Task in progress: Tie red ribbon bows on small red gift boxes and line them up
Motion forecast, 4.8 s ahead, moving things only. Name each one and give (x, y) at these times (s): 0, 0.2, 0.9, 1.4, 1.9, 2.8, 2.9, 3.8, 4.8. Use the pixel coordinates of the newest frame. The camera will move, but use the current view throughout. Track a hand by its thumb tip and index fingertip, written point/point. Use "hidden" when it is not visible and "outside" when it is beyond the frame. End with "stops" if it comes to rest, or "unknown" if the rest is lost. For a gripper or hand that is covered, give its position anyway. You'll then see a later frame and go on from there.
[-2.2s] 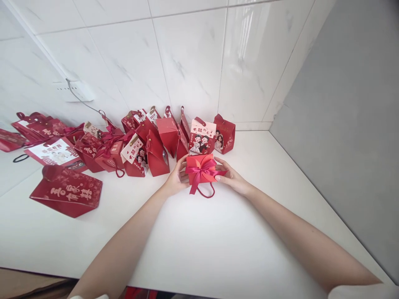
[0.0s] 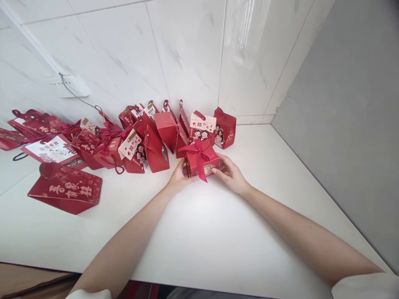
small red gift box with ribbon bow and cord handle: (201, 160) (202, 163) (199, 162) (191, 157) (195, 156) (215, 150) (213, 153) (182, 152) (204, 162)
left hand: (201, 177)/(193, 155) (198, 176)/(195, 158) (186, 161)/(196, 158) (173, 155)/(189, 158) (178, 156)/(192, 160) (193, 166)/(193, 159) (195, 169)/(192, 159) (164, 156)/(185, 156) (202, 180)/(187, 152)
right hand: (214, 169)/(214, 152) (215, 172)/(214, 150) (217, 170)/(215, 150) (223, 163)/(212, 159) (222, 162)/(212, 161) (228, 156)/(219, 150) (225, 159)/(220, 148) (214, 174)/(211, 158) (216, 171)/(213, 156)

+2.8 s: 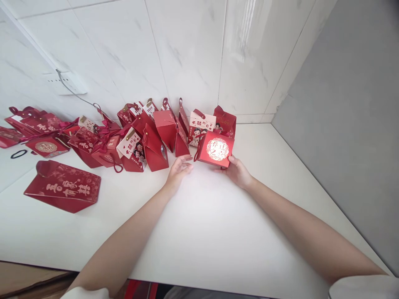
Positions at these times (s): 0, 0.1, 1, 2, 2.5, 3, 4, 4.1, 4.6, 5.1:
small red gift box with ribbon bow and cord handle: (214, 149) (212, 152) (181, 151) (203, 161) (201, 159) (199, 159) (196, 154) stops
left hand: (192, 165)/(192, 158) (194, 168)/(191, 158) (162, 155)/(184, 155) (201, 180)/(186, 151) (201, 179)/(188, 152) (196, 172)/(189, 156) (174, 155)/(200, 163) (174, 155)/(199, 164) (175, 157)/(199, 163) (182, 161)/(194, 160)
right hand: (227, 155)/(219, 150) (224, 158)/(219, 147) (213, 173)/(210, 157) (215, 170)/(212, 155) (215, 169)/(214, 154) (212, 176)/(211, 153) (211, 175)/(209, 155) (211, 176)/(209, 155) stops

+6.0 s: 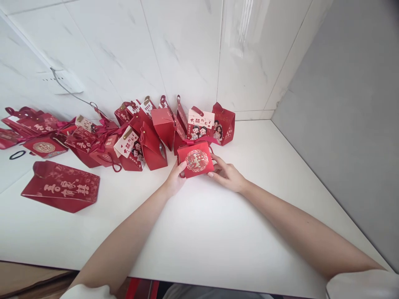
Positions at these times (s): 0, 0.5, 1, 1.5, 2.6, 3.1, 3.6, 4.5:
left hand: (186, 162)/(191, 153) (185, 160)/(191, 153) (187, 161)/(191, 152) (196, 169)/(189, 149) (200, 181)/(198, 185) (200, 182)/(197, 187) (198, 182)/(198, 186) (199, 174)/(182, 153)
right hand: (210, 174)/(207, 154) (210, 175)/(208, 154) (209, 174)/(208, 156) (210, 170)/(209, 159) (208, 182)/(202, 180) (209, 182)/(207, 185) (209, 182)/(205, 184) (212, 170)/(216, 175)

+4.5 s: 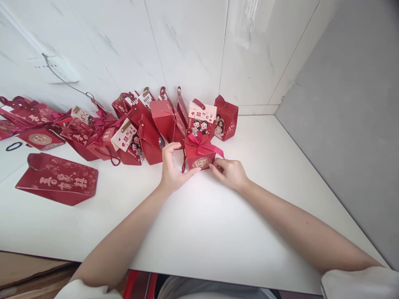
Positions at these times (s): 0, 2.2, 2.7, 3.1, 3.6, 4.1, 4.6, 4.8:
small red gift box with ribbon bow and cord handle: (199, 154) (206, 164) (200, 161) (203, 160) (198, 158) (193, 155) stops
left hand: (199, 169)/(182, 147) (201, 180)/(194, 148) (190, 160)/(186, 142) unknown
right hand: (212, 166)/(216, 171) (228, 150)/(213, 145) (215, 161)/(210, 144) (216, 162)/(209, 146) (221, 161)/(213, 154) (219, 162)/(218, 162) (216, 165)/(217, 170) (218, 169)/(221, 176)

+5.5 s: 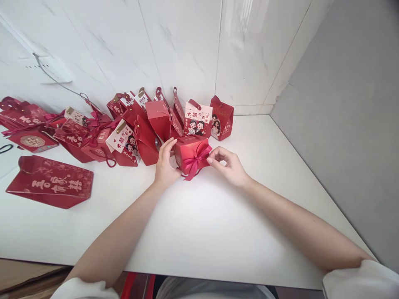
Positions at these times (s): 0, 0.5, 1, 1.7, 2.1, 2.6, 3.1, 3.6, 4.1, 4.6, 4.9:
small red gift box with ribbon bow and cord handle: (191, 155) (191, 154) (193, 155) (187, 150) (186, 151) (192, 156) (194, 157) (197, 152) (199, 150) (202, 156) (203, 157)
right hand: (208, 158)/(212, 162) (204, 163)/(206, 165) (204, 162)/(206, 169) (209, 158)/(211, 168) (208, 159)/(209, 169) (216, 156)/(207, 147) (205, 167)/(204, 143) (205, 166)/(208, 142) (204, 166)/(213, 139) (206, 163)/(205, 146) (204, 163)/(204, 149)

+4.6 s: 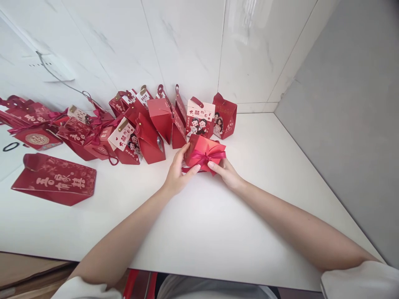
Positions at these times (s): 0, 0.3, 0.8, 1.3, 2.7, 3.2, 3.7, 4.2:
small red gift box with ribbon bow and cord handle: (204, 154) (205, 155) (200, 152) (205, 150) stops
left hand: (198, 166)/(190, 143) (199, 167)/(190, 144) (190, 158)/(189, 146) (185, 153)/(186, 158) (211, 169)/(211, 181) (210, 171)/(213, 174) (205, 172)/(209, 174) (209, 174)/(208, 179)
right hand: (208, 162)/(207, 144) (207, 162)/(206, 147) (215, 153)/(214, 139) (214, 155)/(221, 138) (209, 162)/(226, 136) (215, 155)/(225, 138) (217, 153)/(222, 140) (217, 152)/(219, 139)

